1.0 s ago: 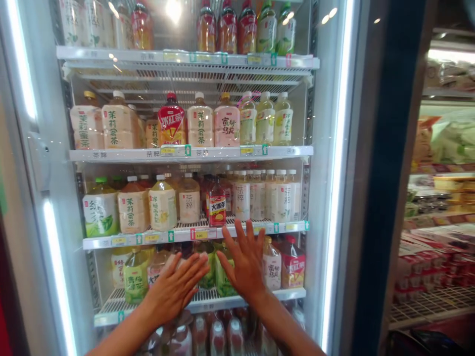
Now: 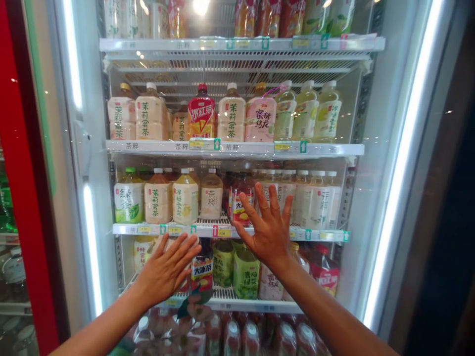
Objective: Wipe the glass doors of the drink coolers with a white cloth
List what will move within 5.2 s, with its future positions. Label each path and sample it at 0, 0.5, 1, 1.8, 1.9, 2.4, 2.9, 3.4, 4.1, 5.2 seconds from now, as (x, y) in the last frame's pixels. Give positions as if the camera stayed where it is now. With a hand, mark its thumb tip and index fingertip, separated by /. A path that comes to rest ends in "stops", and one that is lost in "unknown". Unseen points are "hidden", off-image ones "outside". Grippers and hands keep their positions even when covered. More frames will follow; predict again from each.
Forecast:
white cloth: hidden hidden (160, 256) (198, 238) (190, 244) (194, 240) (192, 247) (171, 251) (171, 267) (225, 193)
left hand: (193, 262)/(202, 240) (184, 257)/(187, 234) (170, 247)/(167, 223) (207, 225)/(204, 199) (214, 251)/(214, 227) (223, 246)/(227, 221) (215, 257)/(218, 232) (183, 250)/(180, 228) (175, 279)/(179, 256) (174, 186)/(176, 159)

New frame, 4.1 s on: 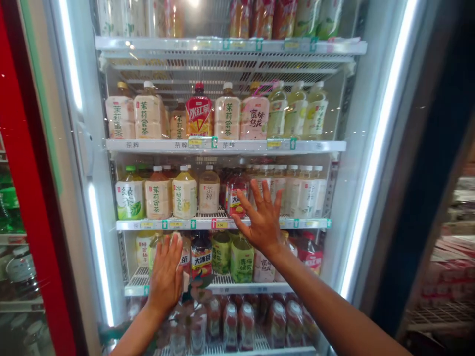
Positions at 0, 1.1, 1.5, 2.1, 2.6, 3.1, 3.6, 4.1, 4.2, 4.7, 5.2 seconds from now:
white cloth: (176, 257) (223, 189) (181, 193) (197, 113) (190, 131) (223, 159) (259, 191) (266, 220) (262, 240) (257, 268) (249, 275)
left hand: (180, 268)/(183, 247) (175, 184)/(179, 160) (163, 200)/(156, 177) (164, 209)/(155, 188) (165, 210)/(161, 190) (190, 238)/(191, 218) (227, 239)/(230, 219) (231, 243)/(233, 223) (230, 243)/(233, 223) (227, 242)/(233, 223) (211, 282)/(217, 264)
right hand: (234, 217)/(240, 194) (225, 222)/(210, 187) (192, 218)/(168, 180) (184, 173)/(181, 130) (190, 192)/(184, 145) (205, 219)/(212, 176) (233, 225)/(253, 196) (240, 239)/(261, 214) (238, 254)/(255, 229) (230, 279)/(243, 256) (226, 285)/(238, 264)

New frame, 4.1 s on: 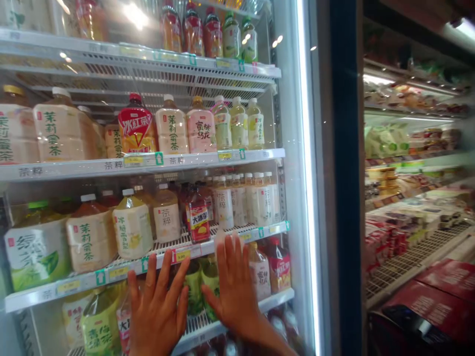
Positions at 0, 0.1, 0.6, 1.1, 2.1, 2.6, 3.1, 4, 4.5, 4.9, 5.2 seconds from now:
white cloth: (226, 245) (226, 272) (227, 310) (219, 324) (186, 342) (245, 300) (280, 279) (183, 231) (151, 245) (171, 217) (181, 286)
left hand: (189, 288)/(187, 262) (189, 289)/(187, 262) (185, 287)/(186, 262) (172, 353)/(175, 325) outside/(143, 350) outside/(198, 330) (199, 346)/(204, 322) (143, 346)/(126, 329) (126, 352)/(100, 335) (129, 353)/(103, 337) (146, 350)/(126, 333)
right hand: (201, 277)/(219, 241) (202, 298)/(215, 261) (197, 336)/(208, 300) (193, 349)/(203, 315) outside/(178, 336) (225, 338)/(233, 309) (251, 304)/(271, 280) (167, 303)/(166, 259) (143, 327)/(127, 275) (159, 299)/(147, 252) (190, 333)/(162, 301)

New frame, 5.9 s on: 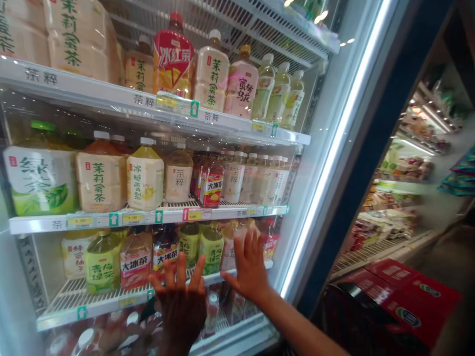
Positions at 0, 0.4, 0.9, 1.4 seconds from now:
white cloth: (246, 240) (251, 245) (234, 279) (209, 294)
left hand: (202, 282)/(202, 264) (200, 285)/(203, 263) (187, 292)/(191, 269) (165, 296)/(167, 274)
right hand: (222, 270)/(238, 237) (221, 274)/(243, 248) (207, 292)/(225, 268) (186, 300)/(199, 278)

